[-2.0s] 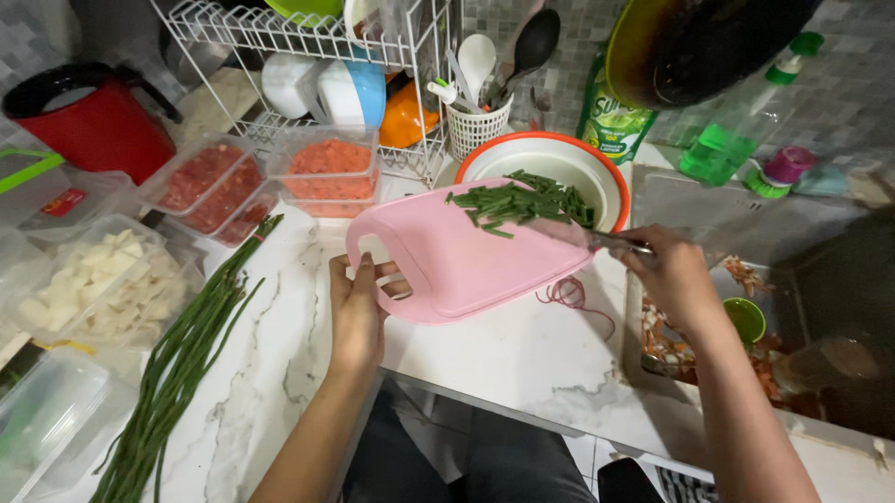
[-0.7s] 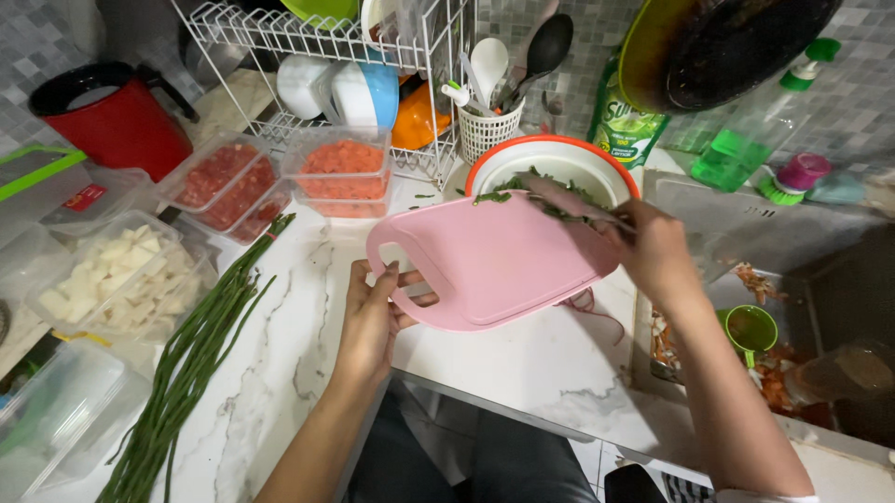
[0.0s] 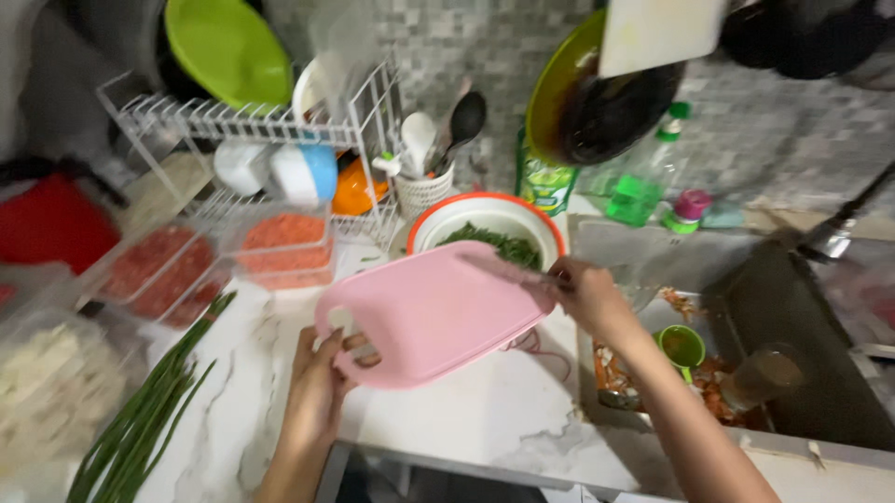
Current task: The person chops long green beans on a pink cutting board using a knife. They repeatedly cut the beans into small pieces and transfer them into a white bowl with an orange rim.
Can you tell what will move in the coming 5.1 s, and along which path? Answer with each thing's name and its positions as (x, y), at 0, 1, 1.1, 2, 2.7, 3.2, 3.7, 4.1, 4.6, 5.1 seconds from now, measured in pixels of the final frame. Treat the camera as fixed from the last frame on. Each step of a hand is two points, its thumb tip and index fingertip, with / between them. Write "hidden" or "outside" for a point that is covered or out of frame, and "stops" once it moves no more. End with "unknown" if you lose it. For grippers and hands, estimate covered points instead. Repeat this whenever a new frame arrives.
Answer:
pink cutting board: (436, 313) (332, 365) (316, 371) (310, 401) (314, 391) stops
kitchen knife: (529, 275) (542, 251) (533, 249) (372, 349) (392, 320) (370, 375) (371, 374) (405, 320) (410, 322) (365, 380)
left hand: (340, 333)/(336, 332) (198, 430)/(192, 429) (189, 441)/(184, 438) (211, 446)/(199, 467) (178, 438)/(172, 405) (301, 411)/(309, 402) (301, 415)/(309, 405) (299, 419)/(307, 410) (296, 420)/(305, 409) (312, 403)/(318, 397)
right hand: (551, 286)/(551, 284) (557, 283)/(566, 283) (546, 283)/(555, 284) (391, 385)/(396, 381) (404, 362)/(412, 354) (395, 404)/(403, 392) (382, 408)/(393, 386) (422, 342)/(435, 334) (427, 344)/(441, 339) (391, 409)/(402, 401)

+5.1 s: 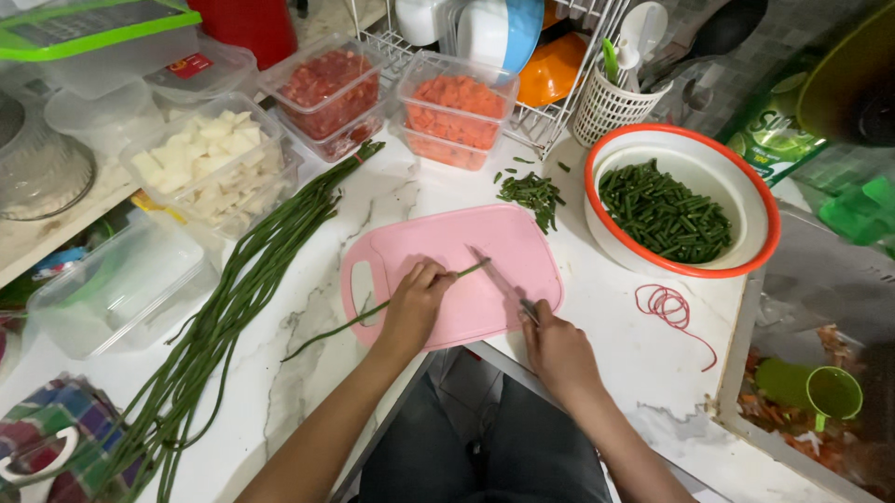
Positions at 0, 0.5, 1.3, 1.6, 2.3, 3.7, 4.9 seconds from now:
single long green bean: (386, 303) (388, 303) (409, 300) (400, 300) (421, 288) (438, 280) (436, 273)
left hand: (447, 285)/(453, 281) (437, 292)/(453, 277) (443, 288)/(447, 286) (436, 294)/(447, 286) (434, 288)/(443, 277) (436, 287)/(441, 282) (425, 288)/(425, 288)
right hand: (525, 324)/(533, 320) (504, 314)/(516, 313) (516, 316)/(528, 310) (511, 309)/(521, 304) (505, 314)/(513, 310) (514, 304)/(522, 301) (504, 316)/(513, 316)

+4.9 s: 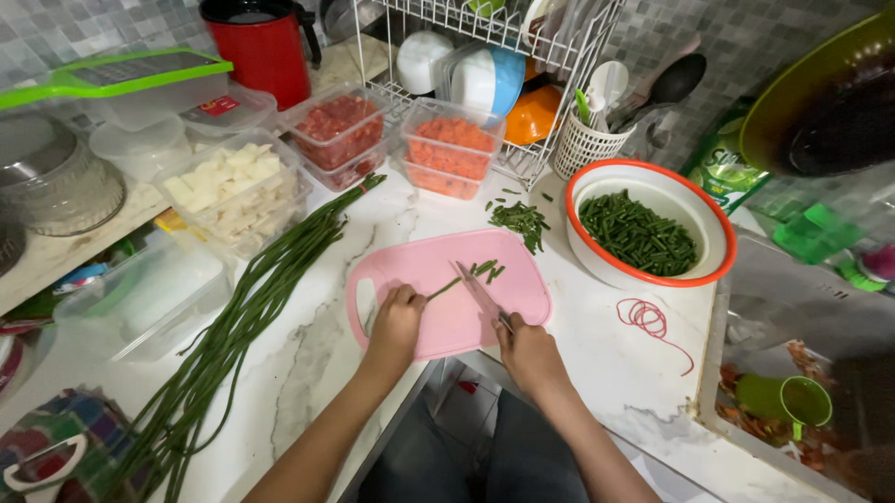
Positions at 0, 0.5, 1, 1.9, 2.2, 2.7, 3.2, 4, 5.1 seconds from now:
kitchen knife: (484, 298) (468, 302) (482, 298) (476, 304) (459, 312) (471, 322) (548, 271) (538, 278) (542, 277)
left hand: (423, 307)/(423, 308) (434, 302)/(434, 303) (421, 306)/(432, 296) (423, 305)/(423, 302) (424, 304)/(426, 304) (419, 307)/(425, 303) (471, 294)/(475, 284) (489, 289)/(484, 261) (325, 236)/(323, 225)
right hand: (498, 329)/(506, 331) (482, 331)/(491, 336) (495, 331)/(505, 331) (489, 336)/(499, 337) (473, 337)/(482, 340) (482, 347)/(492, 347) (557, 299)/(562, 295) (548, 307)/(554, 312) (554, 303)/(562, 303)

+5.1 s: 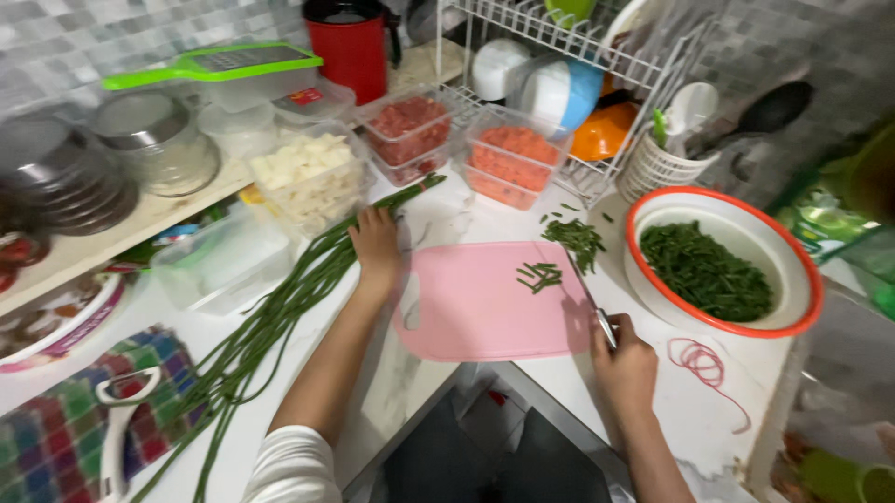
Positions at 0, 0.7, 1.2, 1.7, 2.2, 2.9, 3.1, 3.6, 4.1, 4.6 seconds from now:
kitchen knife: (589, 296) (574, 295) (561, 307) (503, 319) (498, 282) (572, 226) (574, 229) (596, 286) (540, 317) (528, 317)
single long green bean: hidden hidden (324, 340) (328, 342) (329, 346) (334, 343) (340, 338) (346, 346) (348, 342) (352, 340)
left hand: (381, 225)/(382, 214) (377, 231)/(377, 217) (470, 297)/(484, 287) (469, 315)/(475, 317) (471, 317)/(479, 313) (478, 310)/(479, 307) (475, 306)/(483, 290) (466, 324)/(486, 316) stops
right hand: (597, 326)/(606, 327) (584, 325)/(593, 331) (571, 333)/(577, 332) (511, 349)/(524, 351) (505, 313)/(511, 294) (578, 245)/(586, 240) (577, 251)/(590, 247) (604, 316)/(602, 320) (554, 350)/(563, 347) (540, 349)/(549, 344)

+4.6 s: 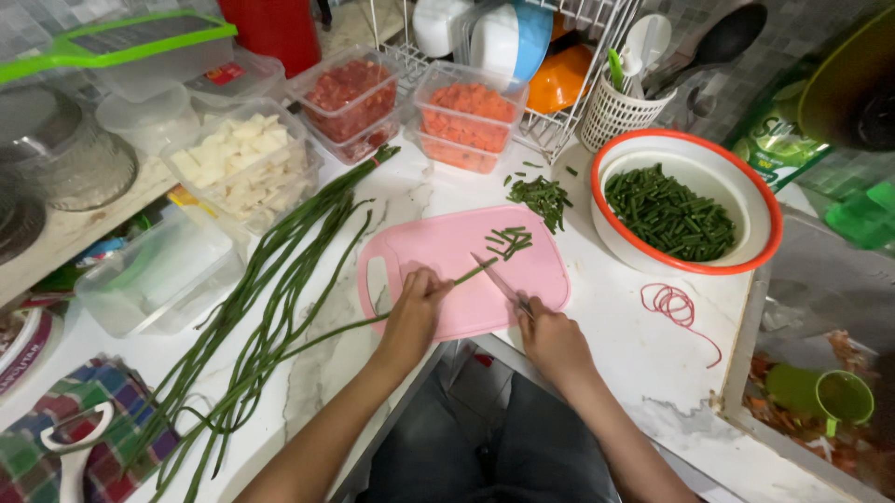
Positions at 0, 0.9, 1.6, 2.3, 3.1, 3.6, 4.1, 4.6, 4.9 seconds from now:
kitchen knife: (503, 286) (484, 288) (483, 292) (500, 283) (492, 282) (483, 279) (494, 277) (477, 284) (485, 279)
single long green bean: (322, 338) (323, 340) (326, 360) (335, 357) (337, 357) (356, 351) (358, 358) (377, 337) (372, 340)
left hand: (443, 297)/(453, 289) (435, 298)/(451, 288) (446, 290)/(449, 289) (427, 298)/(439, 290) (427, 301)/(445, 278) (440, 293)/(448, 279) (430, 304)/(445, 281) (440, 295)/(450, 278) (420, 300)/(427, 282)
right hand: (519, 317)/(528, 310) (497, 318)/(508, 319) (499, 324)/(511, 315) (515, 314)/(525, 309) (506, 310)/(515, 307) (501, 310)/(512, 304) (511, 305)/(521, 300) (488, 311)/(500, 308) (499, 305)/(509, 299)

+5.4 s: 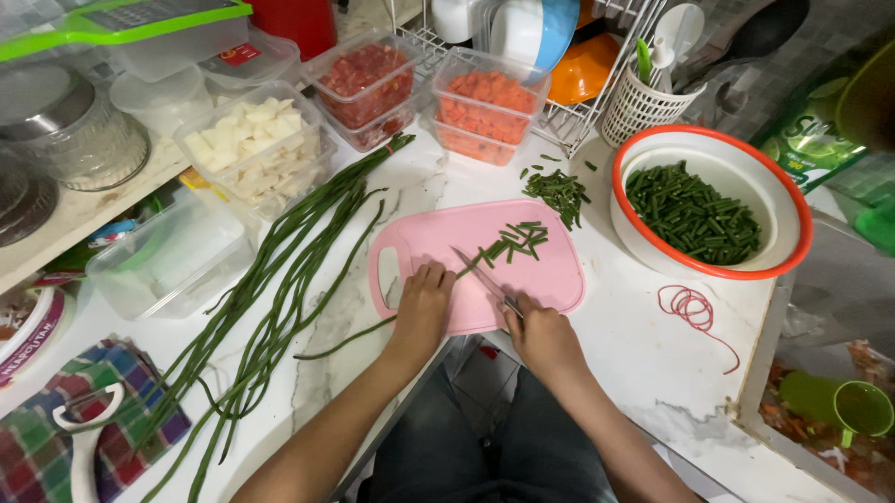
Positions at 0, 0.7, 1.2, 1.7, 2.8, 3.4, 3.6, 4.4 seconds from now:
single long green bean: (392, 320) (391, 319) (422, 298) (429, 291) (437, 281) (456, 273) stops
left hand: (443, 287)/(450, 287) (438, 286)/(445, 276) (449, 287)/(457, 273) (439, 293)/(452, 268) (439, 292)/(449, 272) (448, 290)/(455, 277) stops
right hand: (502, 313)/(512, 300) (508, 310)/(521, 307) (512, 311)/(523, 311) (506, 313)/(519, 311) (499, 311)/(508, 305) (492, 313)/(499, 307) (493, 309)/(503, 307) (486, 312)/(500, 314)

